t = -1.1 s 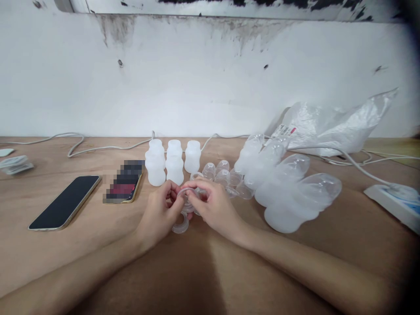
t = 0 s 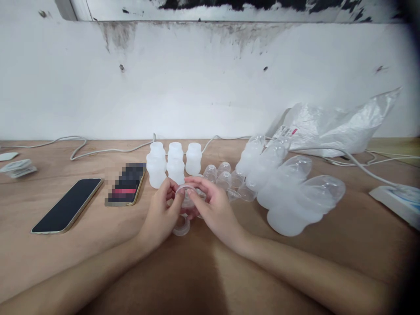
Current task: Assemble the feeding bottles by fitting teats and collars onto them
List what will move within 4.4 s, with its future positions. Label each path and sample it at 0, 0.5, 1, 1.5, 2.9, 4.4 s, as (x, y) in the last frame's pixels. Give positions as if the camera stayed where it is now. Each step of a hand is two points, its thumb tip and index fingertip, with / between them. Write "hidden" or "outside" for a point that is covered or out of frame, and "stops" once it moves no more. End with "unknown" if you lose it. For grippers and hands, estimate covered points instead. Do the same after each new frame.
left hand: (187, 187)/(181, 195) (184, 184)/(183, 186) (187, 190)/(180, 197) (185, 192)/(181, 199) (187, 182)/(187, 187) (190, 188)/(186, 195)
right hand: (186, 189)/(183, 182) (188, 186)/(181, 178) (186, 190)/(178, 185) (185, 190)/(181, 186) (187, 184)/(183, 185) (189, 191)/(183, 195)

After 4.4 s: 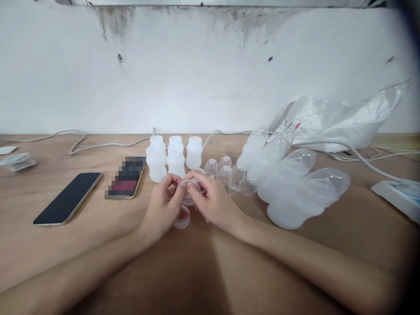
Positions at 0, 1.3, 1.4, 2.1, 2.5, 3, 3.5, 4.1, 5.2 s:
clear collar with teat: (189, 190) (187, 182) (186, 182) (187, 183) (185, 187) (186, 186) (191, 179) (206, 158) (210, 160)
frosted feeding bottle: (176, 163) (176, 163) (176, 163) (176, 163) (176, 163) (176, 163) (176, 163) (176, 163) (187, 184)
left hand: (191, 181)/(186, 188) (191, 182)/(182, 179) (192, 182)/(184, 179) (191, 181)/(184, 181) (190, 182)/(184, 183) (188, 181)/(184, 186) (184, 176)/(180, 178) (182, 163)/(167, 152) (192, 193)/(186, 170)
right hand: (189, 184)/(183, 189) (191, 184)/(178, 170) (192, 184)/(178, 169) (192, 184)/(177, 170) (188, 185)/(176, 174) (189, 181)/(176, 174) (192, 173)/(184, 164) (214, 161)/(206, 147) (218, 152)/(208, 156)

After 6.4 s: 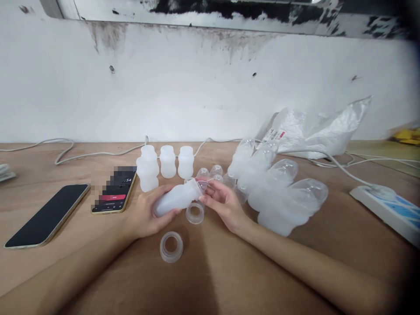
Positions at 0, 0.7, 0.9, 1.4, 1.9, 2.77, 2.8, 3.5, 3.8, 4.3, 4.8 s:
clear collar with teat: (198, 186) (198, 190) (198, 190) (201, 197) (197, 186) (201, 201) (201, 200) (200, 200) (196, 187) (203, 194) (204, 195)
frosted feeding bottle: (175, 199) (173, 205) (174, 204) (177, 206) (173, 198) (178, 209) (178, 207) (177, 208) (173, 198) (180, 204) (182, 201)
left hand: (178, 209)/(176, 189) (175, 208)/(183, 199) (177, 209)/(182, 196) (177, 217)/(180, 194) (174, 208)/(175, 190) (179, 219)/(183, 195) (178, 217)/(181, 194) (179, 220)/(182, 196) (177, 206)/(180, 192) (184, 215)/(184, 196) (182, 209)/(187, 189)
right hand: (199, 196)/(196, 180) (200, 203)/(194, 182) (198, 203)/(194, 183) (192, 201)/(202, 199) (199, 197)/(201, 185) (195, 194)/(216, 217) (196, 194)/(216, 216) (188, 201)/(194, 206) (190, 203)/(190, 187) (195, 198)/(197, 193) (197, 193)/(203, 197)

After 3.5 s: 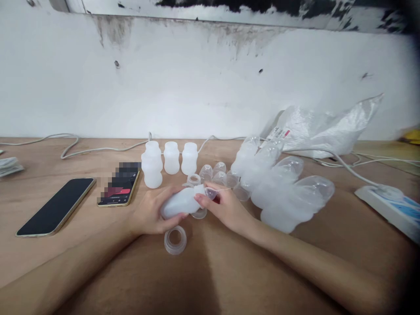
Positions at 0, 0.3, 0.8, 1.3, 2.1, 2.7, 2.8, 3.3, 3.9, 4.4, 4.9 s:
clear collar with teat: (205, 195) (201, 182) (208, 189) (209, 190) (201, 179) (202, 180) (202, 180) (200, 179) (196, 174) (198, 175) (200, 176)
frosted feeding bottle: (182, 203) (178, 193) (185, 198) (186, 196) (182, 190) (183, 191) (183, 190) (182, 190) (177, 185) (179, 185) (180, 187)
clear dome cap: (242, 192) (242, 192) (242, 192) (242, 192) (239, 192) (237, 193) (237, 193) (231, 196) (225, 169) (221, 164) (212, 172)
left hand: (183, 214)/(186, 191) (182, 200)/(184, 187) (189, 209)/(189, 191) (187, 203)/(192, 184) (186, 199)/(179, 180) (186, 200)/(180, 181) (186, 200)/(180, 181) (186, 199)/(179, 180) (183, 193)/(177, 175) (182, 192)/(180, 171) (183, 196)/(179, 176)
right hand: (193, 196)/(199, 201) (195, 197)/(194, 182) (200, 193)/(202, 188) (202, 187)/(208, 192) (252, 190)/(238, 188) (248, 189)/(233, 189) (246, 190)/(232, 191) (241, 193)/(228, 196) (229, 167)/(217, 156) (225, 161)/(215, 151) (216, 170)/(206, 160)

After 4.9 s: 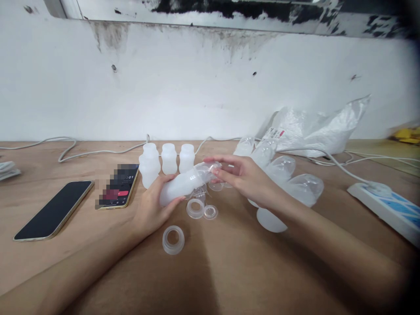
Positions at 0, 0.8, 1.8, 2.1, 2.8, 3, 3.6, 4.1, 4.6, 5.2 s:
clear collar with teat: (196, 177) (195, 178) (197, 178) (244, 145) (246, 156) (245, 156) (244, 156) (249, 161) stops
frosted feeding bottle: (177, 188) (175, 190) (176, 192) (226, 162) (241, 182) stops
clear dome cap: (207, 172) (204, 175) (207, 175) (259, 135) (249, 145) (248, 145) (249, 145) (255, 151) stops
clear collar ring: (173, 240) (173, 240) (173, 240) (173, 240) (173, 240) (173, 240) (173, 240) (173, 240) (177, 216) (182, 192)
clear silicone teat: (210, 212) (210, 212) (210, 212) (210, 212) (210, 212) (210, 212) (210, 212) (210, 212) (206, 211) (205, 201)
left hand: (181, 196)/(176, 177) (180, 197)/(174, 180) (180, 201)/(174, 181) (176, 197)/(176, 172) (177, 197)/(182, 177) (178, 198)/(181, 177) (176, 194)/(182, 184) (185, 229)/(189, 214) (181, 224)/(183, 210) (178, 192)/(182, 184)
right hand: (212, 170)/(202, 161) (207, 175)/(201, 164) (204, 178)/(195, 158) (250, 143)/(242, 122) (249, 163)/(238, 153) (250, 163)/(240, 153) (243, 168)/(235, 153) (195, 210)/(192, 201) (199, 212)/(192, 206) (204, 203)/(199, 203)

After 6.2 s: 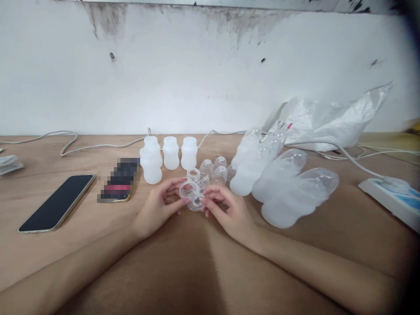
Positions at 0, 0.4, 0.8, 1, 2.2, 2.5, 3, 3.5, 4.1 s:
clear collar ring: (189, 191) (193, 194) (193, 195) (194, 194) (191, 199) (189, 193) (192, 193) (191, 195) (193, 189)
clear silicone teat: (199, 198) (199, 196) (197, 194) (196, 193) (192, 196) (189, 191) (192, 191) (191, 192) (192, 187)
left hand: (191, 199)/(189, 181) (192, 205)/(191, 184) (193, 205)/(194, 184) (193, 207)/(194, 186) (195, 192)/(190, 196) (191, 187)/(189, 189) (193, 190)/(190, 186) (194, 194)/(190, 189) (195, 194)/(186, 188)
right hand: (203, 199)/(204, 198) (204, 197)/(204, 198) (202, 195)/(202, 196) (202, 195)/(204, 197) (193, 192)/(195, 196) (193, 193)/(190, 186) (195, 190)/(190, 183) (196, 192)/(190, 186) (196, 192)/(195, 180)

